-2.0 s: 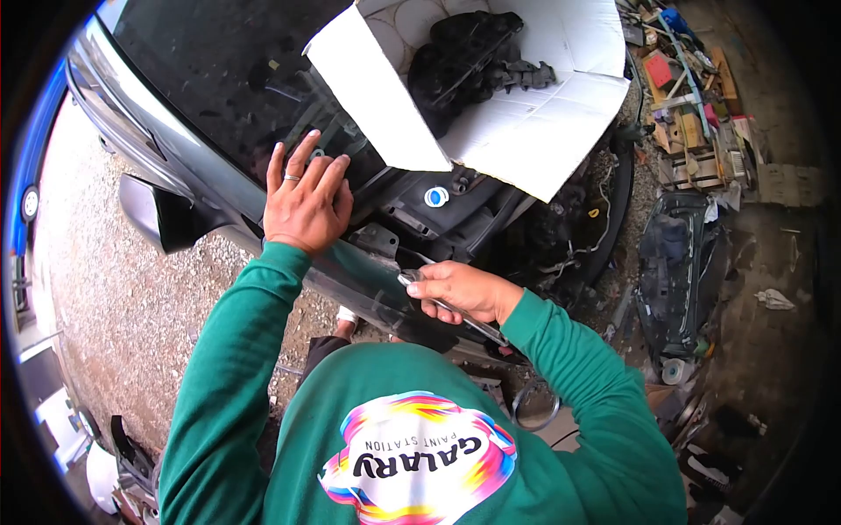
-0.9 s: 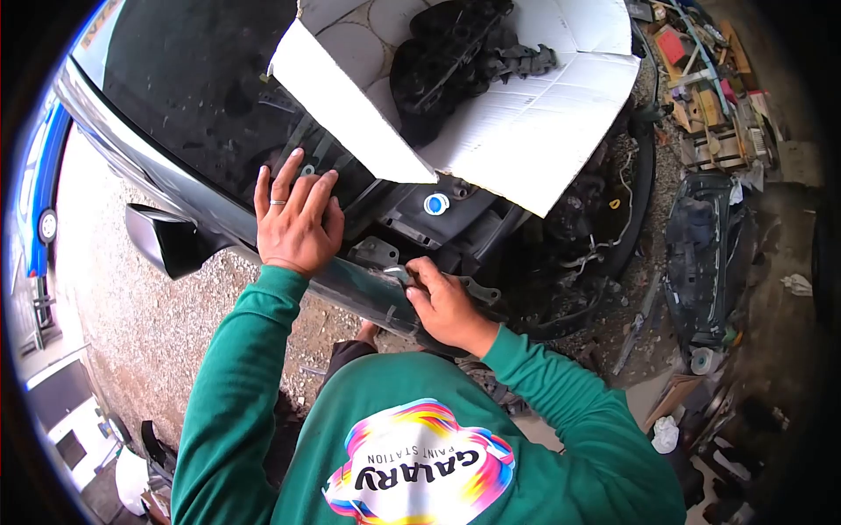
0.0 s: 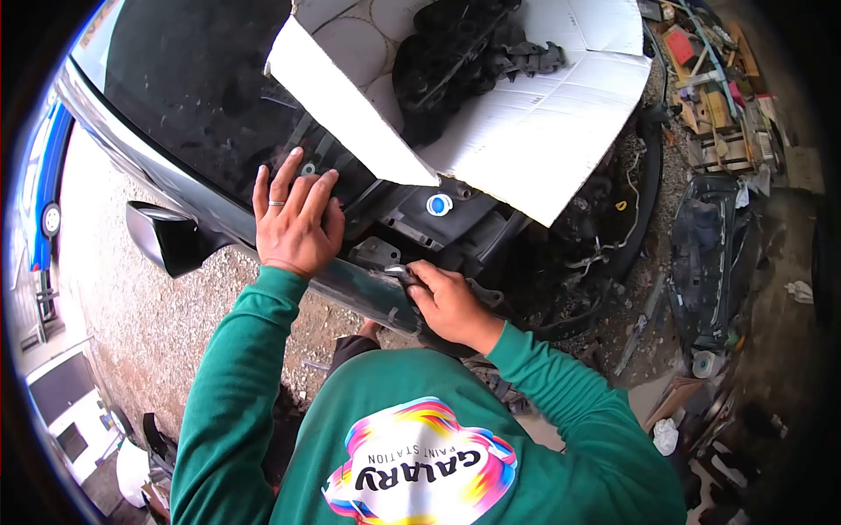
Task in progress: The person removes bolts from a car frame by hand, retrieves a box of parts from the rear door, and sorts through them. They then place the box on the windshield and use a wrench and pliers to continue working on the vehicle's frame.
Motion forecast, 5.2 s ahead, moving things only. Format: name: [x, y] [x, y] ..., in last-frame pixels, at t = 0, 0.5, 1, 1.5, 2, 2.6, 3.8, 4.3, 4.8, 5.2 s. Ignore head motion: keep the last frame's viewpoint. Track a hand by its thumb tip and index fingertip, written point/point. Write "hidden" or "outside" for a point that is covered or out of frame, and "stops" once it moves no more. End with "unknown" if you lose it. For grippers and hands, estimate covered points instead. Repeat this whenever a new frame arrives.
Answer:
metal ratchet wrench: [409, 278] [408, 280] [409, 280] [409, 283] [410, 285] [449, 293] [414, 281] [415, 280] [416, 282] [524, 313]
right hand: [412, 285]/[409, 269] [407, 282]/[399, 287] [406, 284]/[401, 288] [403, 268]/[408, 286] [402, 262]/[396, 287] [455, 306]/[450, 286] [436, 284]/[411, 255] [425, 292]/[412, 272] [424, 289]/[410, 264] [511, 296]/[512, 271]

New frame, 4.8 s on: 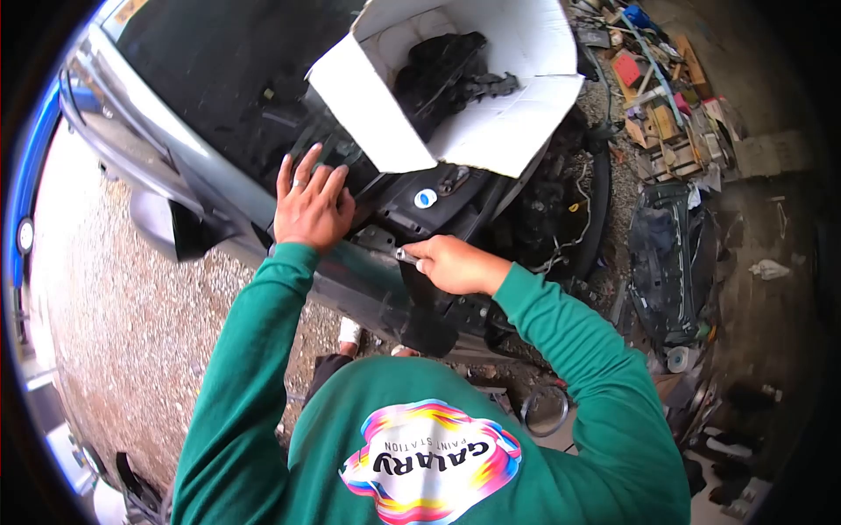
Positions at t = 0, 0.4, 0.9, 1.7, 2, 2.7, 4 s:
metal ratchet wrench: [411, 259] [503, 280] [533, 216] hidden hidden hidden hidden
white cardboard box of black parts: [444, 84] [444, 84] [444, 84] [444, 84] [444, 84] [478, 65] [373, 222]
left hand: [340, 192]/[343, 168] [344, 192]/[347, 168] [347, 193]/[349, 169] [348, 194]/[354, 172] [336, 188]/[341, 165] [399, 138]/[347, 105] [217, 333]/[218, 302]
right hand: [419, 263]/[404, 245] [491, 264]/[488, 248] [540, 172]/[532, 175] [557, 253]/[558, 244] [517, 394]/[517, 387] [421, 498]/[421, 494] [507, 445]/[505, 445]

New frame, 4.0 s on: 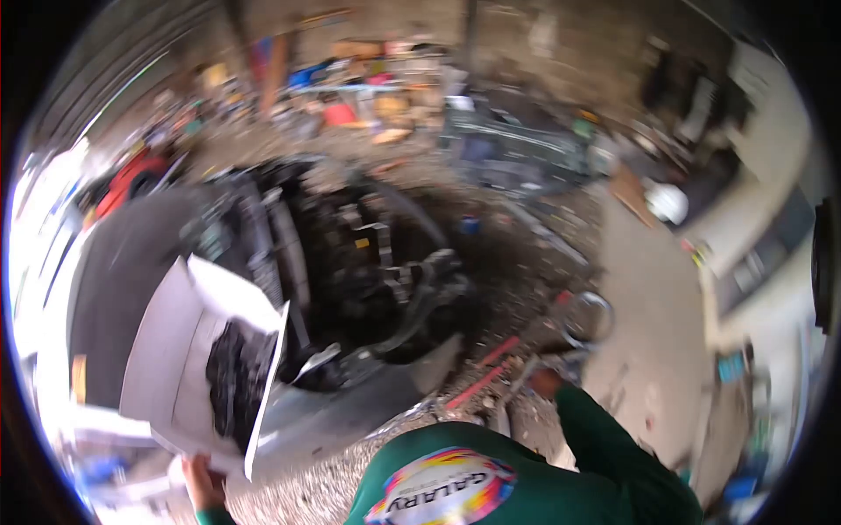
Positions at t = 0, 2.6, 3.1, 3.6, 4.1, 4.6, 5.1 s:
white cardboard box of black parts: [208, 367] [585, 495] stops
left hand: [207, 455]/[203, 447] [457, 452]/[451, 448] [405, 465]/[402, 455] [313, 419]/[312, 406] [266, 362]/[263, 350] [270, 330]/[266, 331] [258, 325]/[259, 329]
right hand: [528, 382]/[531, 383] [536, 492]/[536, 490] [547, 495]/[550, 491] [531, 390]/[531, 387] [622, 283]/[620, 263] [647, 321]/[662, 260] [425, 393]/[485, 313]

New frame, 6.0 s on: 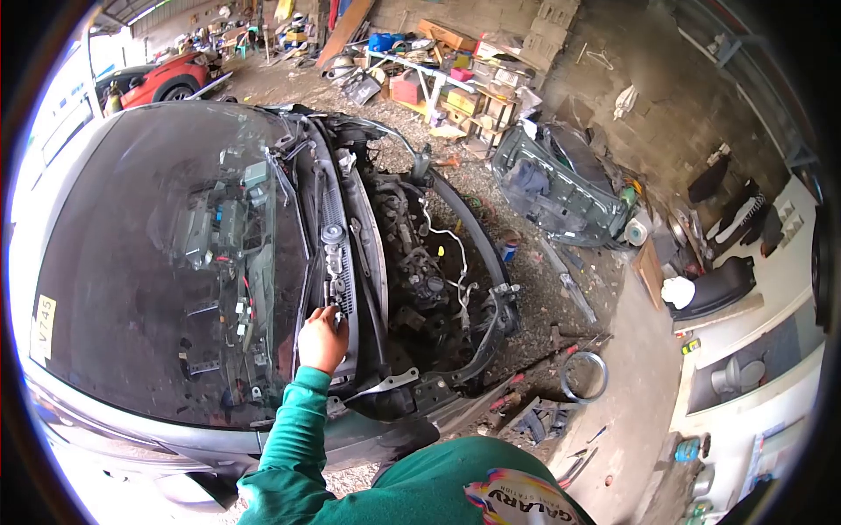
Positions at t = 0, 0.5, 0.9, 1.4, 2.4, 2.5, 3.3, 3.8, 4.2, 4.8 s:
left hand: [343, 321]/[337, 311] [349, 333]/[345, 322] [365, 334]/[364, 324] [523, 347]/[527, 335] [530, 396]/[530, 378] [527, 397]/[528, 380] [520, 410]/[516, 391] [532, 408]/[527, 393] [557, 362]/[552, 352] [561, 237]/[557, 231]

